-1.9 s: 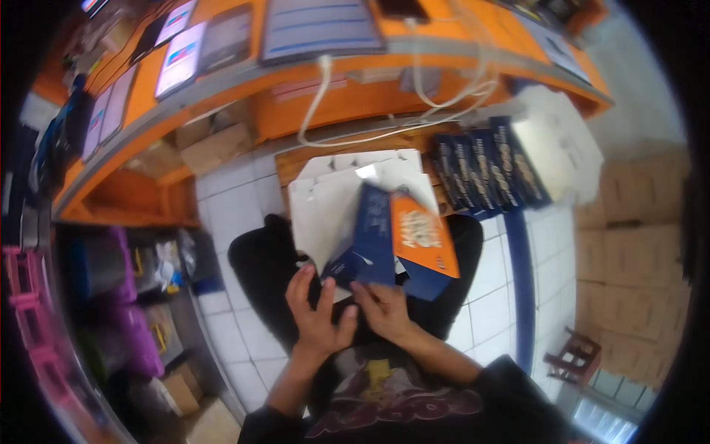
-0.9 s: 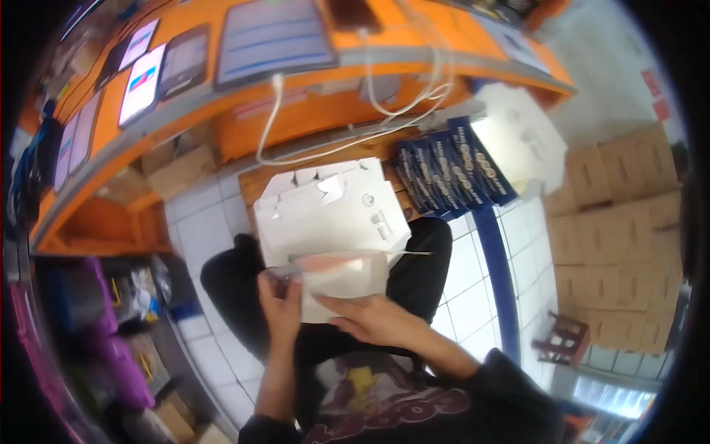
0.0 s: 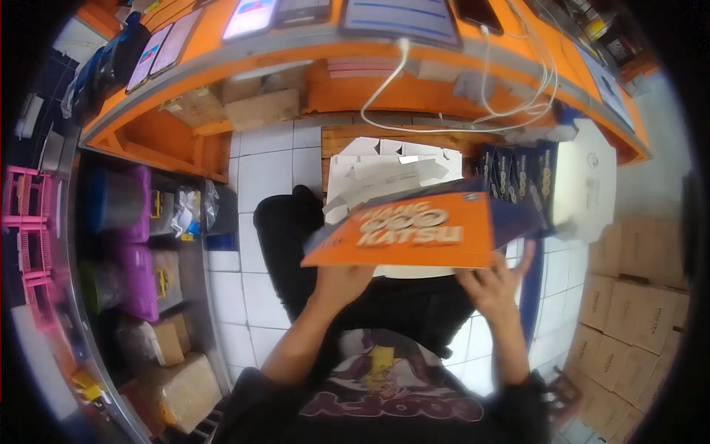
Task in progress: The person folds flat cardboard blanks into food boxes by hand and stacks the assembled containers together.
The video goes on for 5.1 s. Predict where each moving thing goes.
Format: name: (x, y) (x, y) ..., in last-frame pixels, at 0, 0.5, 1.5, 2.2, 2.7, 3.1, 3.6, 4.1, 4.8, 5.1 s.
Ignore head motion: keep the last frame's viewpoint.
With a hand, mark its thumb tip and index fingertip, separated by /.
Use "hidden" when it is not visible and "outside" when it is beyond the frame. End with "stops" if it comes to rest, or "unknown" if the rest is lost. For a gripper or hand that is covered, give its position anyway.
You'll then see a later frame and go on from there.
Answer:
blue and orange food box: (383, 186) hidden hidden (389, 264) (388, 239) (381, 249) (419, 269) hidden hidden hidden
blue and orange food box: (422, 228) (386, 217) (376, 224) (389, 217) (388, 215) (384, 220) (387, 240) (395, 213) (410, 173) hidden
blue and orange food box: (579, 183) (579, 183) (579, 183) (579, 183) (579, 183) (579, 183) (579, 183) (576, 181) (411, 221) (392, 203)
left hand: (379, 244)/(372, 218) (345, 219)/(336, 213) (331, 214)/(337, 215) (324, 221)/(341, 222) (366, 209)/(350, 227) (341, 218)/(345, 226) (345, 245)/(353, 248) (354, 217)/(348, 208) (367, 224)/(361, 210) (350, 200)/(348, 191)
right hand: (465, 269)/(458, 262) (431, 203)/(421, 194) (418, 203)/(413, 205) (444, 212)/(424, 219) (419, 205)/(419, 223) (408, 241)/(416, 223) (404, 299)/(434, 231) (560, 206)/(576, 198) (436, 265)/(431, 253) (477, 224)/(465, 199)

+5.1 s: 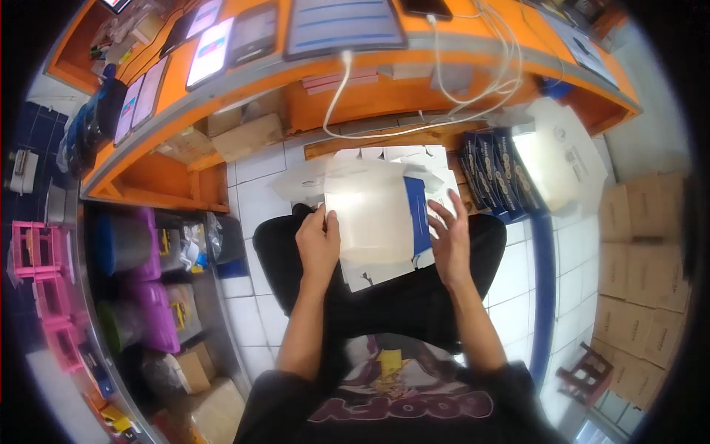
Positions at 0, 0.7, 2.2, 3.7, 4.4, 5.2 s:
blue and orange food box: (551, 161) (551, 161) (551, 161) (387, 243) (378, 243) (375, 251)
left hand: (332, 214)/(330, 206) (318, 220)/(331, 208) (352, 233)/(348, 233) (347, 249)/(340, 236) (323, 240)/(329, 228) (322, 239)/(325, 235)
right hand: (457, 218)/(445, 195) (415, 205)/(412, 194) (402, 220)/(406, 223) (419, 291)/(427, 269) (420, 225)/(415, 218) (416, 221)/(410, 224)

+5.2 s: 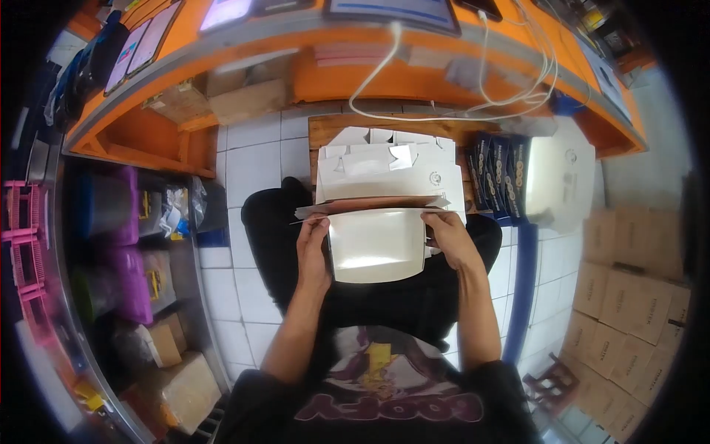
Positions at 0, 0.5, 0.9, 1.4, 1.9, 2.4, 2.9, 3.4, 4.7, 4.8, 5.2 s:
blue and orange food box: hidden hidden (387, 271) (387, 240) (407, 279) (407, 295) (406, 301) (406, 301) (392, 297) (391, 298) (398, 252)
blue and orange food box: hidden hidden (387, 265) (385, 220) (392, 269) (391, 291) (390, 298) (390, 297) (386, 282) (385, 281) (399, 234)
blue and orange food box: hidden hidden (387, 259) (382, 207) (378, 260) hidden hidden hidden (379, 271) (378, 270) (397, 221)
blue and orange food box: (376, 239) (377, 231) (384, 220) (381, 189) (362, 241) (368, 259) (361, 262) (357, 270) (378, 236) (377, 237) (396, 202)
left hand: (324, 220)/(328, 216) (327, 211)/(328, 217) (304, 232)/(332, 222) (360, 218)/(354, 216) (311, 226)/(325, 218) (381, 253)/(396, 260) (384, 273)/(386, 257) (384, 273)/(383, 266) (357, 261)/(344, 265) (350, 246)/(339, 268) (326, 207)/(329, 197)
right hand: (424, 213)/(416, 215) (418, 203)/(411, 207) (445, 216)/(421, 213) (415, 208)/(410, 208) (394, 302)/(423, 236) (396, 314)/(410, 257) (401, 325)/(401, 269) (396, 325)/(401, 268) (423, 289)/(433, 231) (424, 286)/(432, 235) (436, 246)/(433, 224)

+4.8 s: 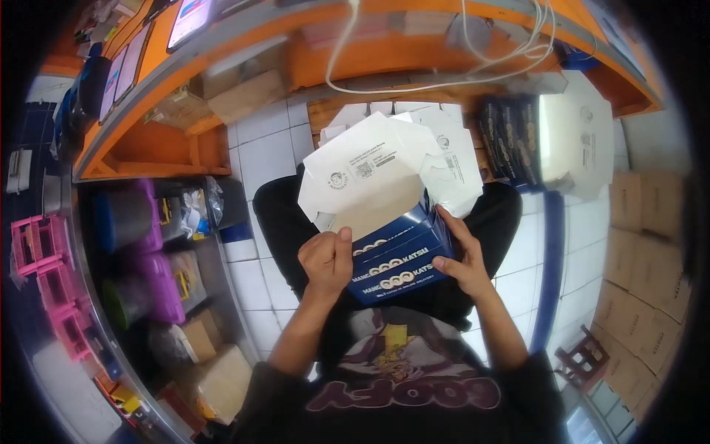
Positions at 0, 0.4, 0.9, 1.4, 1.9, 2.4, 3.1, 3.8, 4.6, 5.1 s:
blue and orange food box: (397, 281) (409, 231) (403, 208) (400, 247) (416, 279) (400, 250) hidden hidden hidden hidden
blue and orange food box: (389, 264) (407, 212) (402, 189) (400, 236) (416, 275) (414, 248) hidden hidden hidden hidden
blue and orange food box: (382, 253) (405, 197) (400, 176) (399, 226) (416, 270) (429, 246) hidden hidden hidden hidden
blue and orange food box: (375, 219) (402, 178) (399, 161) (397, 188) (417, 226) (472, 235) (395, 175) (399, 173) (401, 175) (360, 127)
blue and orange food box: (569, 138) (569, 138) (569, 138) (569, 138) (569, 138) (569, 138) (569, 138) (569, 138) (572, 132) (435, 179)
stack of flat white cardboard blanks: (442, 150) (442, 150) (442, 150) (442, 150) (442, 150) (379, 167) (404, 233) stops
left hand: (349, 230)/(341, 254) (324, 193)/(330, 181) (363, 172)/(365, 188) (334, 202)/(354, 190) (364, 246)/(364, 224) (321, 191)/(296, 180) (359, 170)/(343, 166) (352, 145)/(350, 152) (360, 158)/(351, 156) (382, 192)/(371, 173)
right hand: (432, 267)/(438, 210) (447, 221)/(444, 198) (430, 172)/(436, 186) (430, 234)/(433, 202) (457, 254)/(465, 224) (492, 271)/(491, 239) (438, 193)/(447, 162) (445, 150)/(435, 148) (544, 147)/(554, 140) (455, 229)/(448, 217)

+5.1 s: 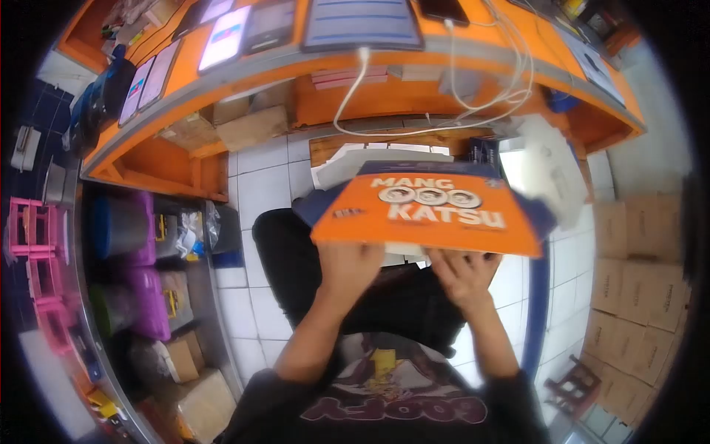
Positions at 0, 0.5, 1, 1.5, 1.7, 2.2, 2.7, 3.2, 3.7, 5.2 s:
blue and orange food box: (422, 211) (389, 209) (389, 216) (388, 213) (388, 213) (381, 214) hidden hidden hidden hidden
blue and orange food box: (541, 172) (541, 172) (541, 172) (541, 172) (541, 172) (531, 187) (389, 217) (387, 215) (388, 222) hidden
blue and orange food box: hidden hidden hidden hidden hidden hidden (522, 178) (522, 178) (522, 178) (393, 206)
left hand: (376, 221)/(368, 205) (348, 211)/(341, 192) (333, 203)/(344, 191) (338, 196)/(335, 201) (338, 195)/(333, 202) (387, 234)/(373, 218) (348, 210)/(337, 208) (332, 209)/(340, 198) (336, 206)/(340, 203) (334, 222)/(326, 203)
right hand: (439, 256)/(432, 245) (454, 196)/(438, 183) (440, 198)/(432, 188) (432, 186)/(437, 195) (462, 185)/(468, 184) (520, 241)/(515, 229) (474, 209)/(458, 181) (440, 194)/(430, 188) (436, 190)/(429, 189) (492, 213)/(475, 184)

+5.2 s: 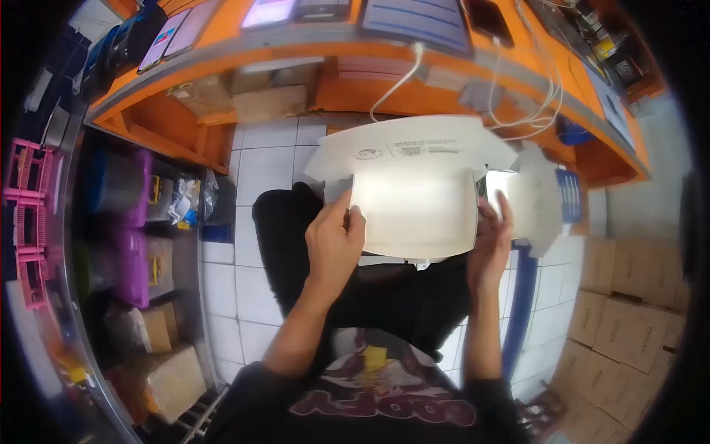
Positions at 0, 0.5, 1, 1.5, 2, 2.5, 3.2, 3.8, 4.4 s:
blue and orange food box: hidden hidden hidden (348, 240) (399, 267) (402, 256) (452, 291) (449, 307) (448, 305)
blue and orange food box: hidden hidden hidden (357, 236) (395, 247) (400, 238) (442, 278) (435, 297) (436, 297)
blue and orange food box: hidden hidden hidden (366, 233) (389, 227) (395, 219) (430, 264) (422, 285) (423, 288)
blue and orange food box: hidden hidden hidden (375, 229) (385, 213) (394, 205) (420, 251) (409, 273) (411, 279)
blue and orange food box: hidden hidden hidden (382, 225) (380, 198) (393, 192) (421, 237) (408, 260) (407, 269)
blue and orange food box: hidden hidden hidden hidden (377, 185) (395, 179) hidden hidden hidden
blue and orange food box: (414, 202) (411, 212) (419, 221) (434, 204) (376, 173) (392, 168) (434, 214) (415, 237) (407, 246)
left hand: (353, 208)/(349, 188) (342, 204)/(357, 191) (341, 209)/(359, 201) (316, 215)/(334, 211) (334, 219)/(357, 237) (351, 169)/(344, 178) (416, 194)/(414, 199) (419, 227)/(415, 238) (417, 250)/(411, 253)
right hand: (509, 225)/(493, 195) (463, 202)/(456, 193) (458, 196)/(451, 191) (475, 196)/(463, 191) (437, 207)/(422, 212) (437, 225)/(431, 218) (420, 320)/(454, 265) (424, 337)/(443, 281) (423, 331)/(448, 274)

